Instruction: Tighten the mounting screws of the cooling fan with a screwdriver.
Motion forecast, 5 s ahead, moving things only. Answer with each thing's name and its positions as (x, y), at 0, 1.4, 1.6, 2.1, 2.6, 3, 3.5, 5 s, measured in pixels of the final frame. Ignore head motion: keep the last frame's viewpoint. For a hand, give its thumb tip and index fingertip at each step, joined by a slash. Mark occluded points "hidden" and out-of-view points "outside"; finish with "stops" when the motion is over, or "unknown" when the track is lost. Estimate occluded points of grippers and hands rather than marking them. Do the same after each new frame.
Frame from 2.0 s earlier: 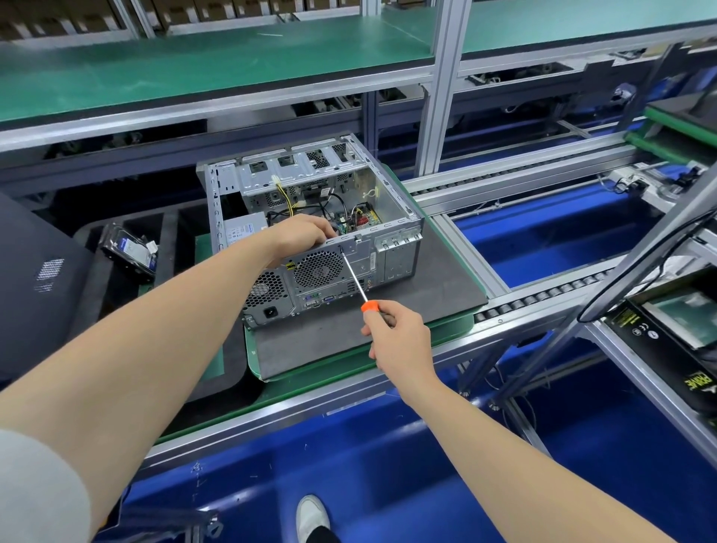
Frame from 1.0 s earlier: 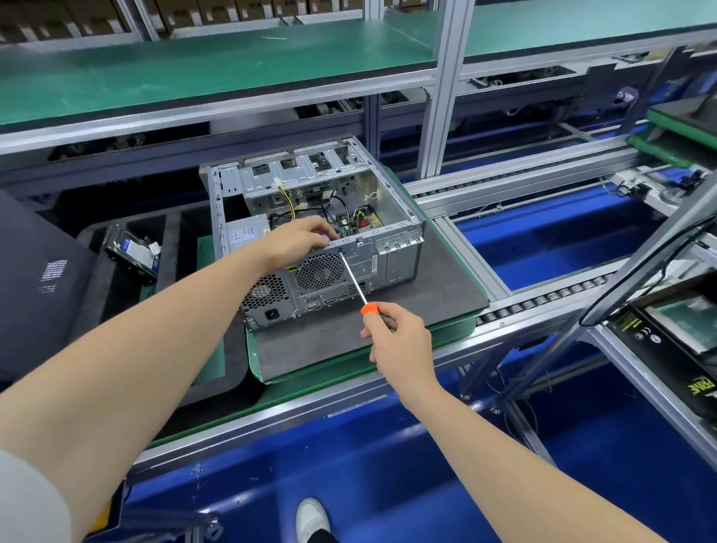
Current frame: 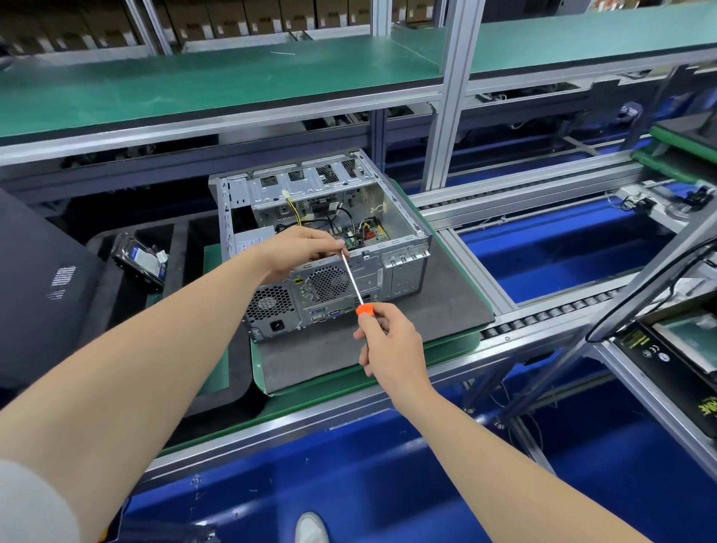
orange and black screwdriver: (365, 309) (371, 330) (377, 339) (372, 339) (373, 340) (372, 339) (370, 336) (375, 327)
left hand: (346, 243)/(349, 254) (334, 243)/(337, 255) (333, 253)/(346, 254) (330, 256)/(342, 253) (325, 260)/(339, 261) (330, 260)/(341, 263) (334, 260)/(345, 259) (340, 258)/(347, 259)
right hand: (365, 313)/(357, 312) (361, 299)/(354, 259) (369, 314)/(358, 274) (364, 312)/(352, 271) (364, 313)/(352, 272) (364, 312)/(352, 271) (363, 307)/(350, 268) (359, 301)/(347, 280)

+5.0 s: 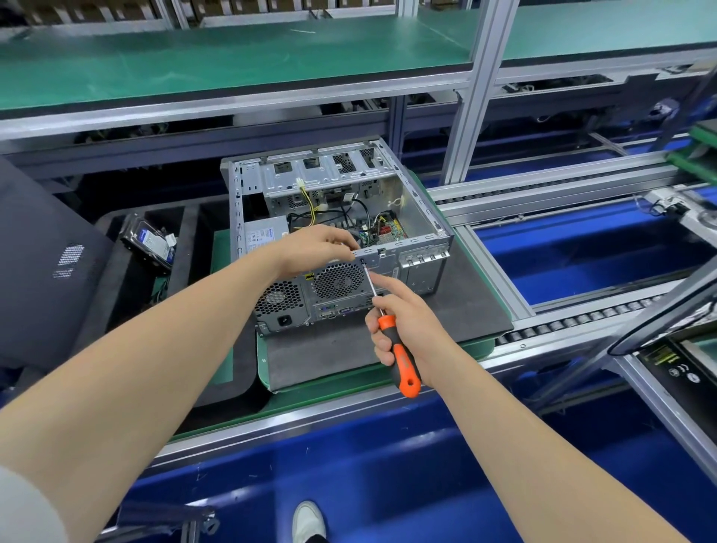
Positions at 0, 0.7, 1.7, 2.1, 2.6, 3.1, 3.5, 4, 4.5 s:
left hand: (356, 255)/(362, 256) (362, 259)/(359, 248) (354, 264)/(355, 248) (343, 247)/(355, 252) (338, 248)/(357, 249) (337, 238)/(354, 236) (340, 243)/(357, 242) stops
right hand: (374, 302)/(362, 279) (373, 297)/(367, 306) (383, 314)/(385, 317) (385, 313)/(375, 329) (384, 315)/(373, 330) (384, 316)/(374, 329) (383, 316)/(374, 329) (376, 314)/(375, 326) (386, 314)/(357, 329)

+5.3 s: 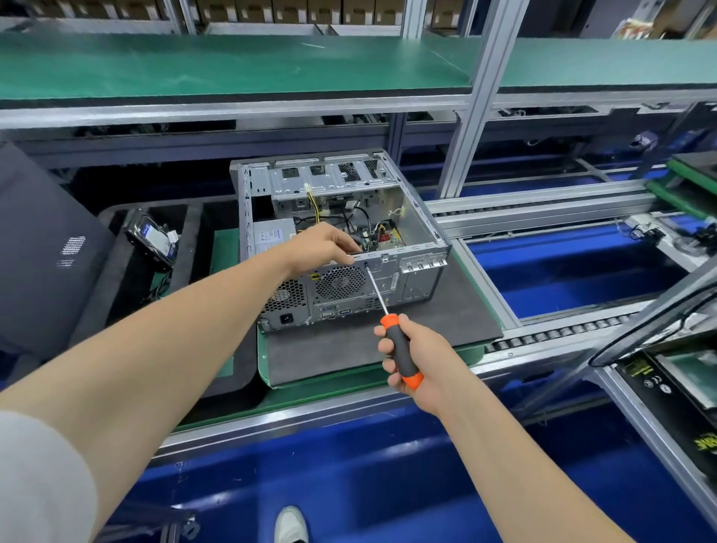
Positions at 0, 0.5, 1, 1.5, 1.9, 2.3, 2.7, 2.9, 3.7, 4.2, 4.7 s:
right hand: (396, 316)/(374, 337) (391, 311)/(370, 331) (390, 313)/(376, 339) (375, 325)/(391, 338) (387, 317)/(370, 331) (383, 328)/(390, 349) (400, 303)/(382, 329) (395, 310)/(369, 320) (384, 312)/(388, 341) (375, 316)/(380, 349) (380, 303)/(369, 331)

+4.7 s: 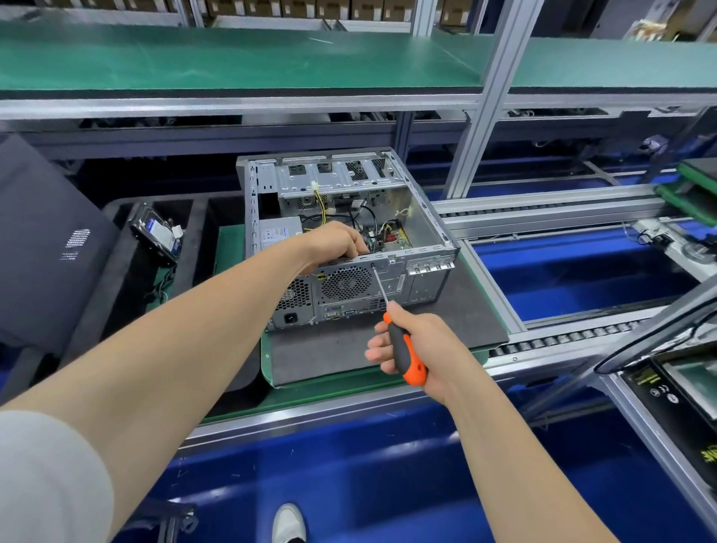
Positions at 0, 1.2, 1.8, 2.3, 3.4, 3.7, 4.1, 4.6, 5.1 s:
left hand: (346, 256)/(361, 259) (349, 257)/(355, 256) (352, 255)/(358, 257) (356, 260)/(358, 258) (369, 263)/(366, 260) (364, 265)/(367, 253) (364, 266)/(366, 252) (365, 268)/(365, 252) (370, 267)/(366, 253)
right hand: (387, 306)/(375, 334) (378, 312)/(378, 332) (387, 310)/(368, 334) (390, 308)/(368, 319) (387, 328)/(378, 341) (388, 327)/(371, 342) (401, 321)/(394, 350) (400, 326)/(390, 346) (399, 331)/(416, 329)

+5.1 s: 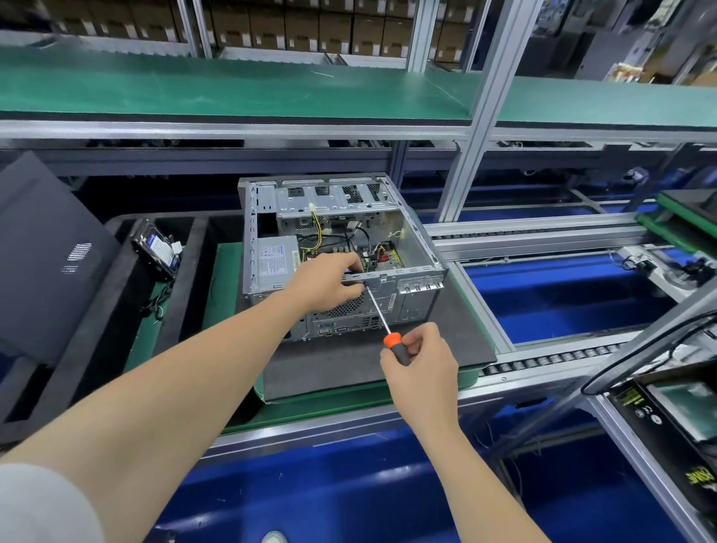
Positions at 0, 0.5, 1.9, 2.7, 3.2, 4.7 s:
left hand: (362, 285)/(359, 272) (363, 286)/(358, 271) (341, 276)/(357, 278) (340, 276)/(357, 277) (341, 276)/(356, 276) (333, 259)/(361, 256)
right hand: (388, 346)/(405, 344) (394, 333)/(393, 345) (386, 332)/(369, 351) (387, 337)/(390, 355) (383, 331)/(376, 352) (385, 335)/(387, 346)

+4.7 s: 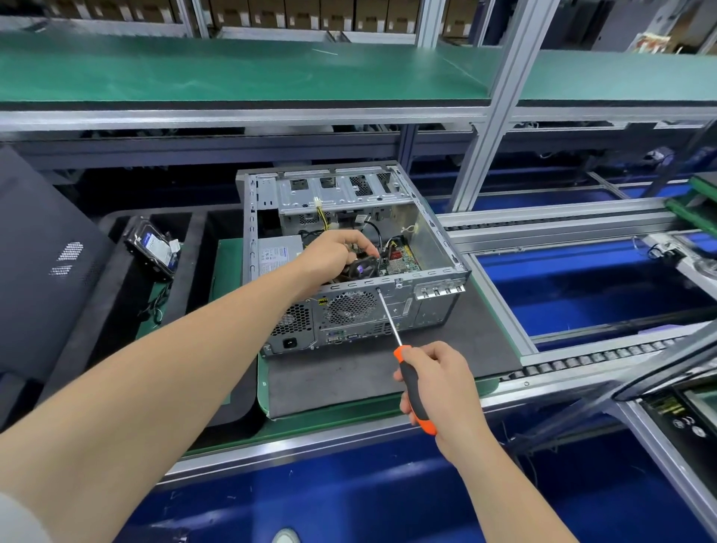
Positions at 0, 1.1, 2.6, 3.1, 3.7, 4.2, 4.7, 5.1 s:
left hand: (342, 262)/(373, 258) (351, 276)/(377, 281) (342, 281)/(375, 284) (342, 275)/(373, 281) (342, 280)/(376, 283) (341, 273)/(376, 283) (351, 276)/(379, 285) (354, 279)/(375, 284)
right hand: (402, 351)/(406, 363) (403, 350)/(405, 362) (385, 343)/(385, 364) (402, 340)/(373, 363) (384, 340)/(384, 367) (384, 343)/(388, 368) (387, 357)/(402, 377) (403, 343)/(391, 363)

